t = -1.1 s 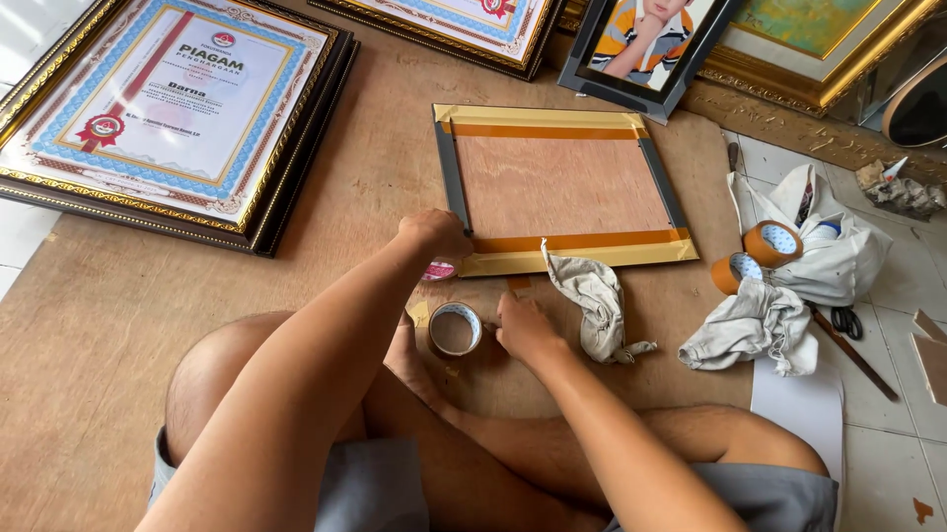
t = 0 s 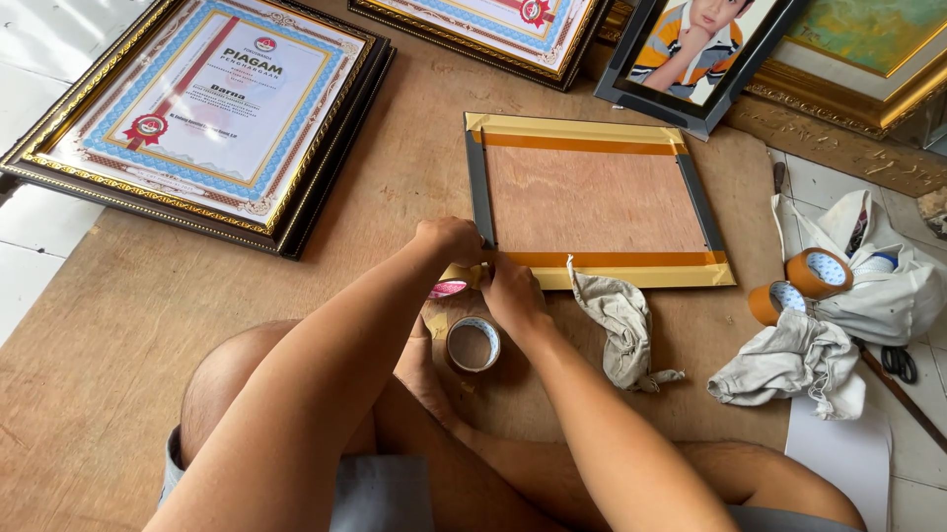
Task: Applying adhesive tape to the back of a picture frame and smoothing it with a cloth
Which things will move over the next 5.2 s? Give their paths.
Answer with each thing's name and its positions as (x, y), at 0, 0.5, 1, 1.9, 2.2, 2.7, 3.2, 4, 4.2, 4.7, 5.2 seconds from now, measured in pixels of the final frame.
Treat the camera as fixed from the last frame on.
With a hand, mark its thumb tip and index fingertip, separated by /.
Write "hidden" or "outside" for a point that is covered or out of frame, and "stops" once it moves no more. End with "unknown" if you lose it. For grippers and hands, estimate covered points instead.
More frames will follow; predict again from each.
tan tape roll with pink core: (451, 281) (452, 282) (454, 281) (455, 281) (454, 283) (455, 285) (452, 284) (457, 285) (456, 287) (485, 251) (556, 303)
small off-white rag: (620, 325) (620, 325) (620, 325) (620, 325) (620, 325) (620, 325) (620, 325) (620, 325) (620, 325) (628, 316) (617, 395)
left hand: (489, 248)/(470, 246) (477, 251)/(468, 245) (472, 252)/(468, 249) (470, 252)/(465, 249) (468, 251)/(464, 249) (474, 252)/(466, 251) (470, 254)/(465, 250) (467, 259)/(464, 252) (483, 248)/(468, 251) (508, 252)/(494, 210) (561, 329)/(551, 281)
right hand: (481, 263)/(486, 268) (482, 265)/(488, 273) (484, 265)/(486, 269) (484, 264)/(486, 269) (483, 276)/(483, 281) (500, 284)/(503, 287) (479, 261)/(484, 271) (492, 300)/(494, 307) (509, 295)/(514, 297) (537, 296)/(537, 292) (600, 345)/(601, 350)

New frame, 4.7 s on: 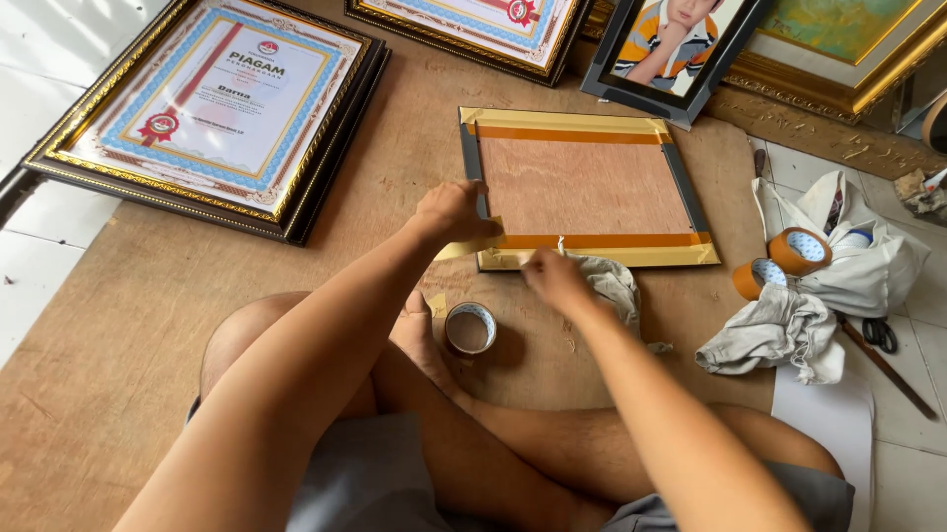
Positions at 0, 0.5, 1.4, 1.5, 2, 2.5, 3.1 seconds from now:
tan tape roll with pink core: (475, 231) (543, 278) (531, 288) (532, 293) (526, 304) stops
small off-white rag: (611, 288) (601, 360) (604, 345) stops
left hand: (496, 230)/(483, 192) (548, 301)/(538, 258) (559, 313)/(563, 282) (560, 324)/(562, 283) (485, 263)/(467, 260) (479, 263)/(471, 253) (508, 238)/(500, 253)
right hand: (526, 275)/(527, 272) (586, 316)/(588, 323) (567, 277)/(556, 275) (567, 279)/(555, 275) (559, 279)/(552, 277) (581, 266)/(577, 269) (613, 254)/(603, 258)

